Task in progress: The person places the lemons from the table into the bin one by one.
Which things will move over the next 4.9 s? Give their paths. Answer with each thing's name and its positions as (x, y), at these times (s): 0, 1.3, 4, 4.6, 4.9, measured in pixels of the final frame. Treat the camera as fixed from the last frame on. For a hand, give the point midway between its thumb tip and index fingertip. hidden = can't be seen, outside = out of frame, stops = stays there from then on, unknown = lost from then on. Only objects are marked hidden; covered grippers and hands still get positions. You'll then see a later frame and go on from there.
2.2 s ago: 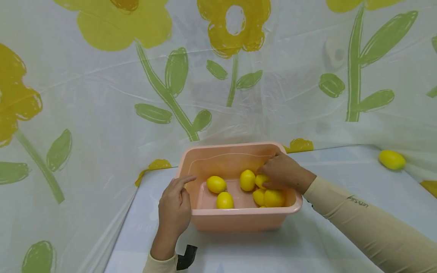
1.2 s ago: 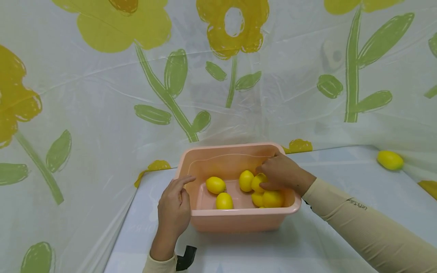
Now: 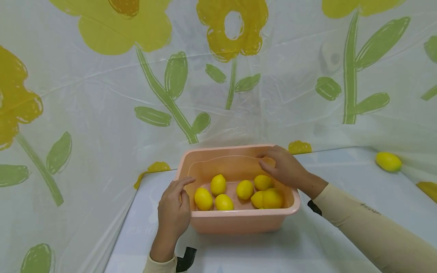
yellow lemon: (389, 162) (389, 162) (372, 161) (365, 164) (363, 166)
right hand: (257, 163) (353, 157) (380, 160) (371, 167) (367, 166)

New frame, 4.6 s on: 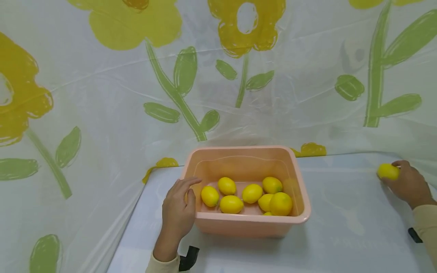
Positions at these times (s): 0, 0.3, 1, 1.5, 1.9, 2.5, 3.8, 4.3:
yellow lemon: (389, 173) (386, 175) (360, 173) (346, 174) (333, 172) (298, 167) (264, 183) (267, 185)
right hand: (394, 175) (389, 174) (358, 173) (345, 174) (331, 173) (295, 171) (259, 188) (262, 188)

